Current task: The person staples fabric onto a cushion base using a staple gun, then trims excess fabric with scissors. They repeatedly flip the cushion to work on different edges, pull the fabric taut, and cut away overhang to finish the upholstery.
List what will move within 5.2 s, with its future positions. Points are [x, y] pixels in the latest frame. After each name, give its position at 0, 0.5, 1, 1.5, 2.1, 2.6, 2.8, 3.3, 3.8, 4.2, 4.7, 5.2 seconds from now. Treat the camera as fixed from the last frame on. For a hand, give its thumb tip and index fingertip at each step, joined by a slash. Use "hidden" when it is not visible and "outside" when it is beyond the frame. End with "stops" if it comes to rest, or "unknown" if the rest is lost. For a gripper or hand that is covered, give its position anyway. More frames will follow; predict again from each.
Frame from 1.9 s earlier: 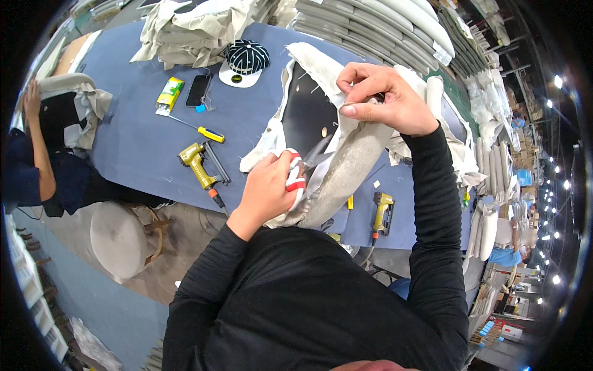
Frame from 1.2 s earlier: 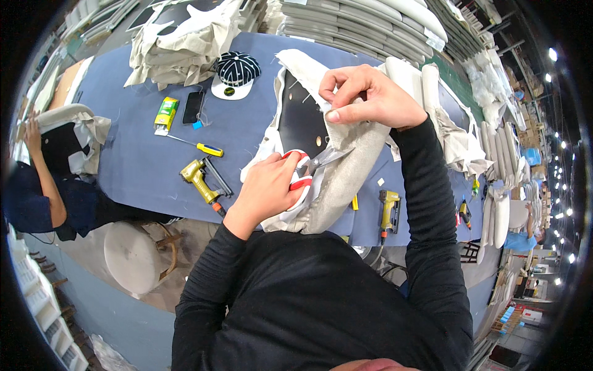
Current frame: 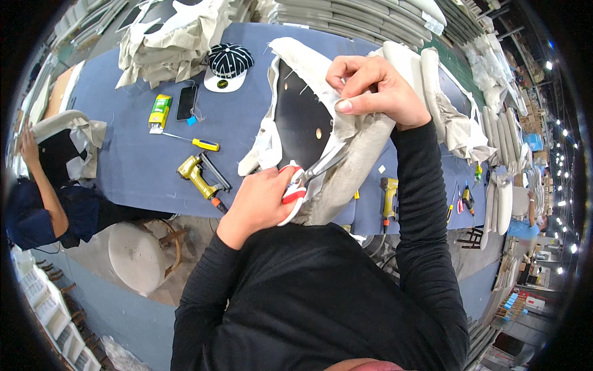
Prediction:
beige fabric-covered seat cushion with black base: [315, 134] [307, 136] [302, 132] [304, 129] [303, 128] [305, 129] [303, 130] [306, 128] [315, 127] [318, 127] [316, 125] [311, 129]
scissors with red and white handles: [306, 175] [315, 173] [321, 159] [321, 156] [322, 162] [325, 181] [324, 173] [332, 160] [330, 156] [327, 154] [329, 165] [348, 186]
left hand: [302, 196]/[297, 171] [313, 193]/[303, 170] [313, 179]/[310, 157] [311, 175]/[309, 153] [314, 181]/[310, 159] [316, 203]/[311, 178] [318, 195]/[312, 172] [321, 182]/[316, 160] [317, 174]/[314, 153] [318, 174]/[314, 151] [321, 187]/[315, 168] [348, 214]/[334, 212]
right hand: [342, 115]/[343, 108] [329, 111]/[341, 105] [328, 109]/[339, 103] [326, 108]/[336, 103] [325, 108]/[336, 101] [334, 111]/[336, 103] [336, 114]/[335, 106] [333, 112]/[332, 105] [335, 113]/[338, 105] [333, 112]/[339, 103] [331, 110]/[336, 102] [322, 108]/[329, 102]

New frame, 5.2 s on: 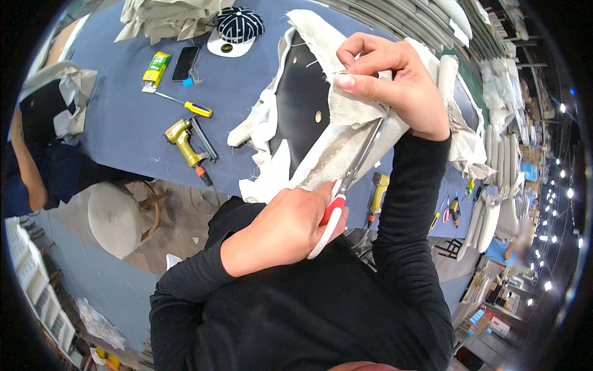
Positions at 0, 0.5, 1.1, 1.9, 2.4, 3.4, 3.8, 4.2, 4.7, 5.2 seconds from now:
beige fabric-covered seat cushion with black base: [320, 113] [310, 118] [308, 120] [309, 118] [325, 127] [358, 155] [309, 118] [284, 103] [282, 89] [287, 89]
scissors with red and white handles: [347, 181] [342, 186] [339, 193] [323, 189] [171, 55] [412, 66] [323, 142] [316, 127] [316, 118] [315, 112]
left hand: [342, 212]/[326, 206] [335, 224]/[322, 217] [341, 233]/[318, 238] [334, 233]/[316, 247] [235, 73]/[232, 71] [400, 95]/[380, 87] [329, 163]/[318, 140] [312, 151]/[299, 132] [310, 143]/[300, 126] [305, 133]/[296, 115]
right hand: [338, 92]/[346, 86] [325, 98]/[332, 90] [315, 105]/[319, 96] [288, 108]/[291, 98] [346, 40]/[321, 42] [350, 183]/[403, 148] [372, 111]/[390, 66] [359, 73]/[357, 37] [355, 65]/[354, 28] [354, 72]/[359, 28]

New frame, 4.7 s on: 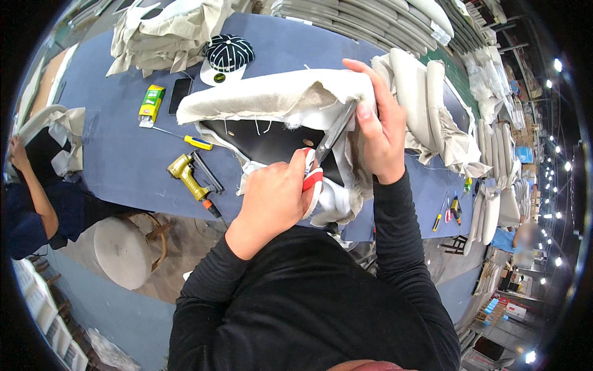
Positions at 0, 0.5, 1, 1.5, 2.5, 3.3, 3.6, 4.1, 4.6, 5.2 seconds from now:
beige fabric-covered seat cushion with black base: [289, 133] [294, 132] [287, 139] [258, 149] [257, 177] [301, 166] [304, 175] [292, 211] [288, 205] [301, 195]
scissors with red and white handles: [321, 153] [319, 146] [309, 151] [301, 157] [197, 166] [219, 196] [219, 196] hidden hidden hidden
left hand: [316, 176]/[305, 161] [310, 166]/[300, 150] [307, 173]/[299, 156] [304, 177]/[287, 161] [214, 158]/[198, 143] [312, 160]/[331, 149] [314, 178]/[329, 152] [314, 209]/[329, 141] [322, 174]/[331, 136] [332, 155]/[332, 128]
right hand: [356, 104]/[352, 65] [356, 112]/[357, 64] [342, 120]/[349, 67] [333, 117]/[335, 66] [300, 152]/[309, 93] [337, 138]/[338, 88] [338, 161]/[347, 107] [323, 192]/[369, 93] [328, 178]/[357, 158] [333, 175]/[350, 167]

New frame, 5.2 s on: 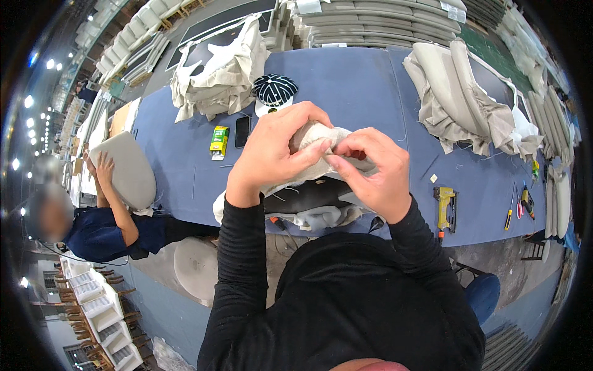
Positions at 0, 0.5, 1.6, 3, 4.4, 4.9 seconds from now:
beige fabric-covered seat cushion with black base: [306, 181] [316, 174] [322, 163] [339, 166] [353, 161] [356, 156]
scissors with red and white handles: hidden hidden hidden hidden [265, 174] [366, 168]
left hand: [326, 145]/[321, 125] [339, 142]/[330, 124] [340, 142]/[359, 126] [372, 139]/[374, 115] [279, 186]/[273, 184] [369, 194]/[357, 181]
right hand: [331, 161]/[343, 152] [333, 159]/[350, 151] [347, 149]/[367, 145] [378, 143]/[387, 153] [397, 111]/[393, 89] [387, 119]/[381, 87]

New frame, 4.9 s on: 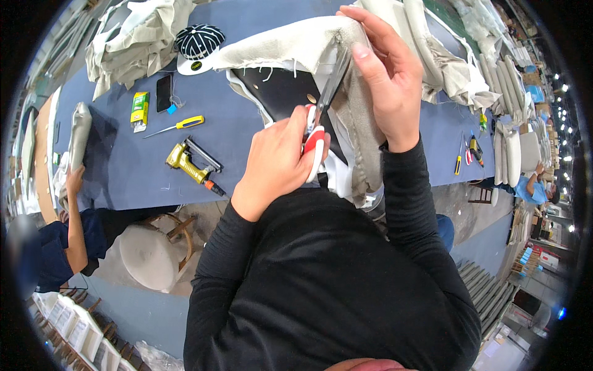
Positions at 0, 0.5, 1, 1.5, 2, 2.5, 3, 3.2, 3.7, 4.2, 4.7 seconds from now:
beige fabric-covered seat cushion with black base: [313, 93] [312, 99] [304, 97] [304, 91] [304, 90] [303, 90] [302, 93] [313, 91] [308, 95] [304, 92] [297, 101]
scissors with red and white handles: [321, 109] [314, 119] [309, 111] [305, 99] [305, 104] [294, 113] [267, 131] [232, 144] [242, 152] stops
left hand: [324, 140]/[308, 126] [315, 147]/[306, 131] [315, 143]/[305, 130] [302, 129]/[292, 116] [303, 132]/[294, 131] [296, 140]/[294, 133] [269, 137]/[260, 134] [245, 155]/[236, 154] [313, 68]/[301, 40] [329, 61]/[332, 44] [330, 103]/[341, 78]
right hand: [357, 47]/[350, 12] [344, 58]/[336, 15] [345, 53]/[340, 13] [347, 53]/[341, 16] [337, 63]/[336, 20] [325, 73]/[322, 27] [321, 68]/[318, 22] [333, 63]/[333, 18] [341, 43]/[336, 15] [336, 38]/[332, 14] [331, 60]/outside

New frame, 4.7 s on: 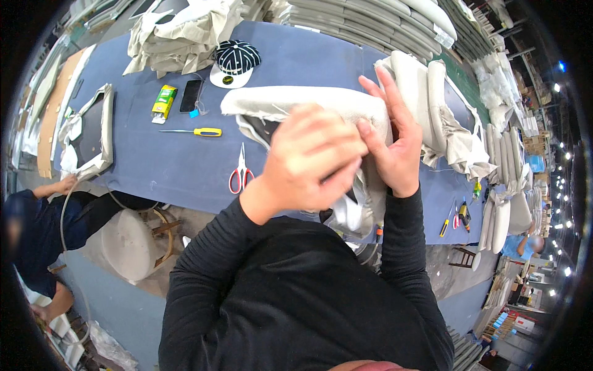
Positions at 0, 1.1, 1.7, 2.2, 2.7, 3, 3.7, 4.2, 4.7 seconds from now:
beige fabric-covered seat cushion with black base: [320, 148] [372, 140] [380, 133] [392, 132] [404, 136] [403, 132] [398, 130] [390, 132] [383, 140]
left hand: [346, 158]/[362, 140] [392, 135]/[399, 110] [393, 117]/[399, 98] [399, 126]/[405, 101] [409, 128]/[411, 106] [409, 128]/[413, 104] [407, 129]/[416, 107] [421, 120]/[420, 97] [430, 114]/[426, 87]
right hand: [357, 122]/[381, 69] [381, 154]/[403, 148] [392, 140]/[402, 143] [409, 139]/[403, 142] [411, 139]/[420, 140] [408, 140]/[414, 142] [412, 136]/[410, 139] [395, 176]/[397, 173] [384, 202]/[390, 199]

